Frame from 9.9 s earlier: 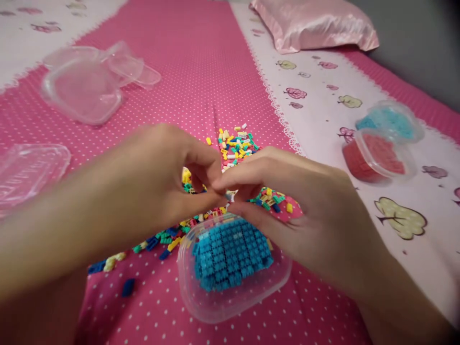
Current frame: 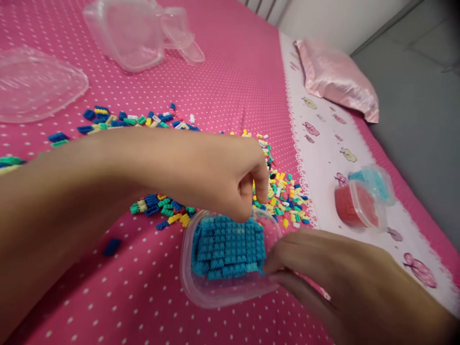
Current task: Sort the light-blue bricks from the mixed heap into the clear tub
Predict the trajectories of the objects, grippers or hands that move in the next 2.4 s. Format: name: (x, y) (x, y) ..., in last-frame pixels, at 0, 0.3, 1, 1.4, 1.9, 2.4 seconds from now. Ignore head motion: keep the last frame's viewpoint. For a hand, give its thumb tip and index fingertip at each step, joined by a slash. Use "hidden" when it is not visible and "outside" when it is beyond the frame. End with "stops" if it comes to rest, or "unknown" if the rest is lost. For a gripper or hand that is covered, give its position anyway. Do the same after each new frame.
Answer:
left hand: (238, 202)/(249, 205) (241, 206)/(257, 205) (256, 218)/(273, 218) (257, 200)/(265, 181) (249, 194)/(268, 172) (250, 195)/(269, 175)

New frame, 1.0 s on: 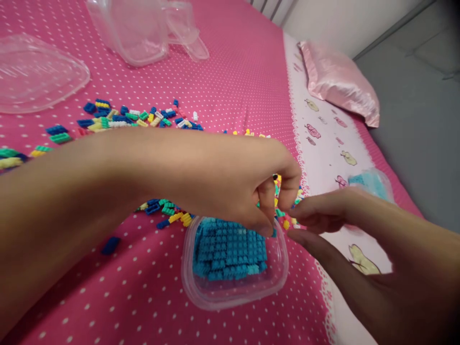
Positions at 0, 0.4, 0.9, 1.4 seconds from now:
left hand: (259, 219)/(276, 219) (259, 201)/(268, 181) (252, 194)/(272, 173) (252, 195)/(272, 176)
right hand: (302, 228)/(292, 223) (291, 222)/(274, 225) (274, 222)/(266, 224) (275, 223)/(268, 228)

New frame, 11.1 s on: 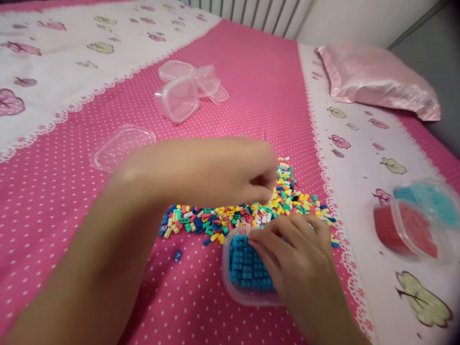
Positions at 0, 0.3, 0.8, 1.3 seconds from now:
right hand: (257, 235)/(251, 239) (251, 238)/(246, 238) (268, 242)/(263, 240) (321, 198)/(316, 190)

